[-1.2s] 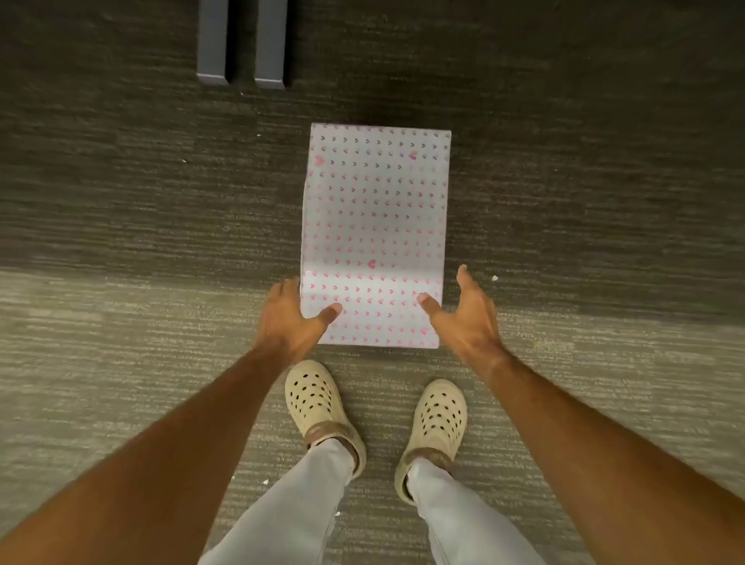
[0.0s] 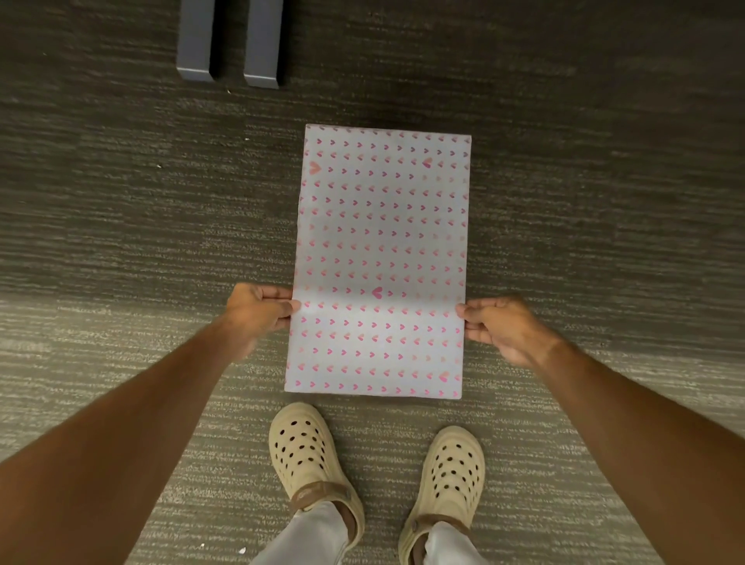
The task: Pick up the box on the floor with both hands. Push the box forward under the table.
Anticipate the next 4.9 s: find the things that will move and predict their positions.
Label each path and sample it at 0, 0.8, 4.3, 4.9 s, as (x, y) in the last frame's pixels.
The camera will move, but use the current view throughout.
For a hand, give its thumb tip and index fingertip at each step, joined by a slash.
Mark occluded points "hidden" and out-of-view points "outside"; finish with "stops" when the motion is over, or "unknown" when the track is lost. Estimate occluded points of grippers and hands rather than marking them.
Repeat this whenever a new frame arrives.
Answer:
white box with pink hearts: (381, 261) (370, 205) outside outside
left hand: (297, 308)/(298, 299) (264, 230)/(267, 224) outside (304, 1)/outside
right hand: (458, 314)/(454, 309) (467, 252)/(462, 252) (442, 4)/(448, 10) outside/(445, 4)

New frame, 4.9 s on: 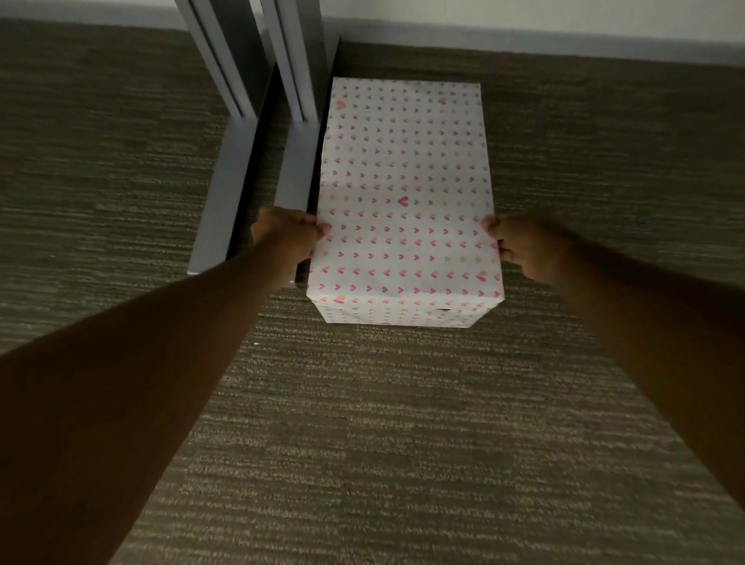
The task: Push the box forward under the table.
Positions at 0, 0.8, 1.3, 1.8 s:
white box with pink hearts: (405, 200) (377, 172) stops
left hand: (331, 226)/(322, 224) (308, 185)/(298, 184) (300, 183)/(293, 181) (329, 202)/(296, 159)
right hand: (483, 223)/(485, 227) (450, 190)/(455, 194) (443, 191)/(449, 192) (422, 200)/(447, 167)

